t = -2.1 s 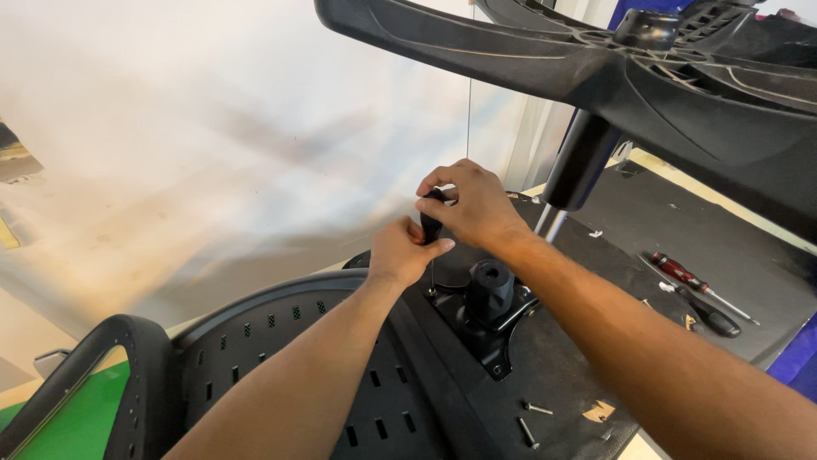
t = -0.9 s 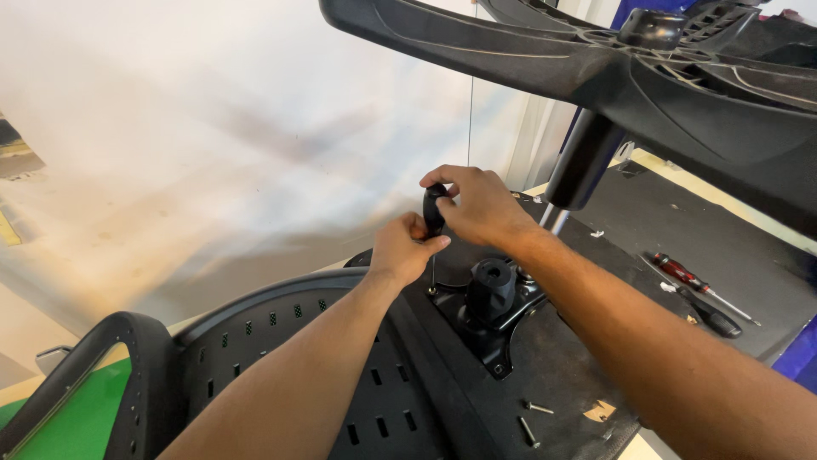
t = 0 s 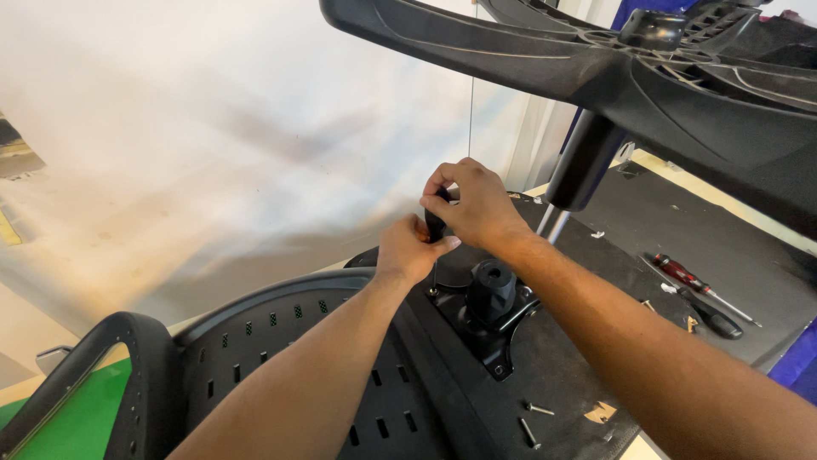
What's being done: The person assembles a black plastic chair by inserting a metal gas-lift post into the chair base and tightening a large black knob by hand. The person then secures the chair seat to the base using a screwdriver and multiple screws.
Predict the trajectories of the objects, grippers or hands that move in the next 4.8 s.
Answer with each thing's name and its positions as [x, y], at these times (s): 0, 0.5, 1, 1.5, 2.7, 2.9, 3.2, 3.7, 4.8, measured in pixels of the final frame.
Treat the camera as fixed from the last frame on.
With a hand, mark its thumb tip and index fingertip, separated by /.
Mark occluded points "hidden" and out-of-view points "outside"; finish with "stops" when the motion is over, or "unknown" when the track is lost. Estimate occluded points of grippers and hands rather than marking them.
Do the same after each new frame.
right hand: [425, 201]/[431, 196] [446, 199]/[432, 183] [442, 201]/[437, 178] [431, 203]/[433, 196] [425, 204]/[425, 196] [427, 205]/[428, 193] [438, 203]/[424, 185] [438, 199]/[433, 182] [426, 213]/[438, 205]

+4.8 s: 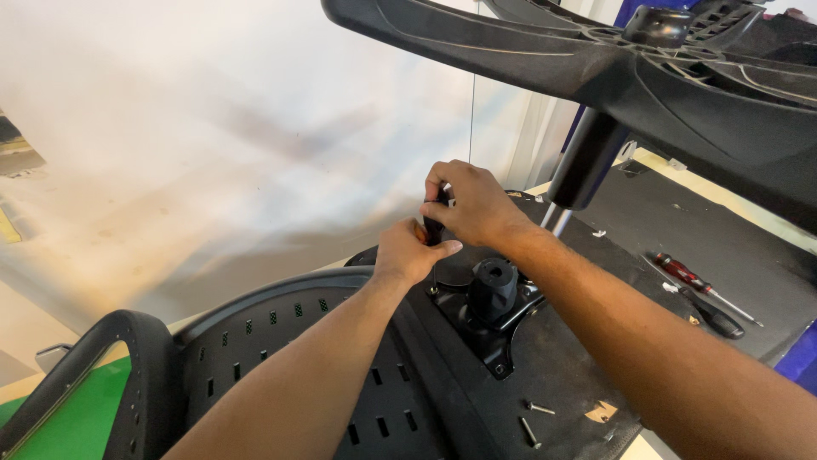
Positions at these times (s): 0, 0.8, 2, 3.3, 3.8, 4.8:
black-handled screwdriver: [434, 233] [437, 232] [430, 232] [435, 232] [423, 231] [345, 289]
left hand: [456, 248]/[424, 248] [457, 244]/[432, 239] [454, 245]/[426, 244] [451, 245]/[423, 244] [443, 237]/[430, 232] [369, 284]/[361, 284]
right hand: [425, 211]/[437, 203] [430, 201]/[429, 191] [421, 208]/[422, 197] [430, 205]/[423, 190] [432, 199]/[427, 172] [437, 281]/[438, 282]

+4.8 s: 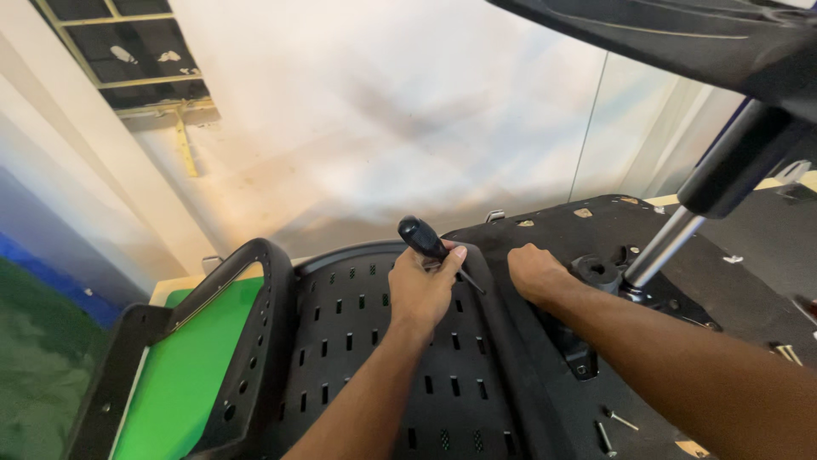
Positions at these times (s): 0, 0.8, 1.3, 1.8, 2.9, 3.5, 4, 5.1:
black-handled screwdriver: [437, 252] [425, 267] [461, 270] [544, 313] [683, 337] [747, 355] [740, 384] [804, 374]
metal screw: hidden hidden hidden hidden hidden [704, 372] [700, 345] hidden
left hand: [460, 251]/[451, 251] [451, 263]/[447, 261] [483, 260]/[483, 274] [572, 323]/[569, 318] [725, 354]/[696, 343] [800, 359]/[775, 333] [788, 379]/[761, 352] outside/[792, 365]
right hand: [521, 270]/[522, 271] [515, 269]/[522, 266] [510, 256]/[509, 275] [572, 292]/[568, 334] [693, 343]/[671, 332] [702, 356]/[698, 354] [708, 341]/[697, 331] outside/[775, 349]

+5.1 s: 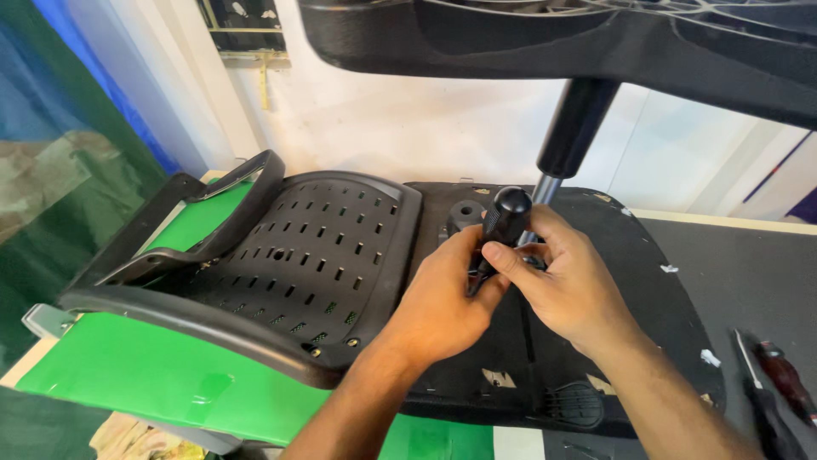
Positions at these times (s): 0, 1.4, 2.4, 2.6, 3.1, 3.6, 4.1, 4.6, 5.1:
black-handled screwdriver: [494, 243] [375, 236] [359, 249] [356, 252] stops
left hand: [505, 279]/[499, 243] [335, 375]/[327, 336] [348, 274]/[353, 233] [355, 270]/[367, 251] [361, 272]/[367, 259] [360, 271]/[367, 257] [365, 274]/[366, 262] [368, 272]/[362, 261] [371, 273]/[349, 272]
right hand: [489, 247]/[489, 227] [364, 228]/[378, 204] [347, 247]/[369, 219] [342, 253]/[364, 199] [325, 224]/[353, 194] [322, 225]/[358, 200] [329, 227]/[358, 208] [337, 225]/[356, 196] [330, 215]/[352, 198]

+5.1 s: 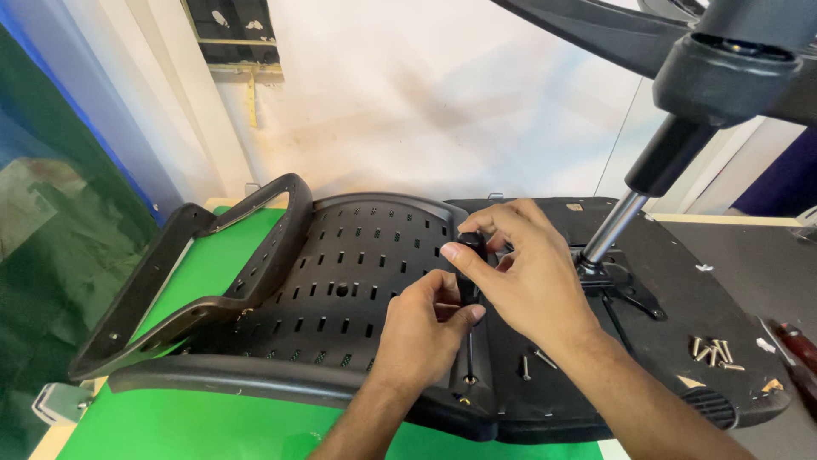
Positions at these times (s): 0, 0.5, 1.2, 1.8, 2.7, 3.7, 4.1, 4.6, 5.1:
left hand: [478, 309]/[451, 310] [480, 309]/[464, 310] [478, 308]/[464, 309] [478, 308]/[460, 310] [478, 305]/[462, 286] [476, 309]/[451, 305] [474, 309]/[460, 306] [472, 310]/[461, 303] [476, 308]/[462, 291]
right hand: [447, 253]/[463, 232] [464, 242]/[460, 225] [461, 241]/[458, 216] [459, 243]/[453, 226] [446, 239]/[450, 224] [442, 245]/[450, 231] [449, 241]/[443, 230] [447, 245]/[439, 230] [443, 242]/[445, 228]

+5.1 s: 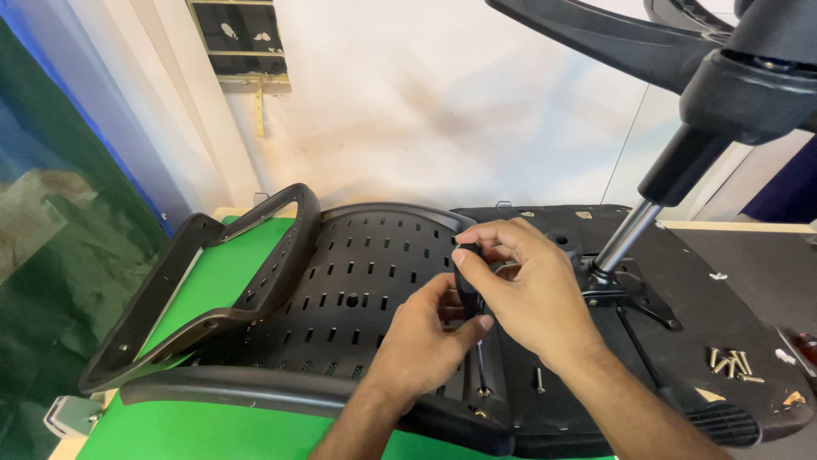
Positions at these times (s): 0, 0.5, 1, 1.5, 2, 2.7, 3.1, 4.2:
left hand: [492, 321]/[476, 304] [491, 325]/[463, 319] [495, 323]/[465, 315] [487, 323]/[457, 323] [486, 323]/[474, 314] [487, 330]/[460, 325] [494, 329]/[475, 306] [491, 327]/[462, 320]

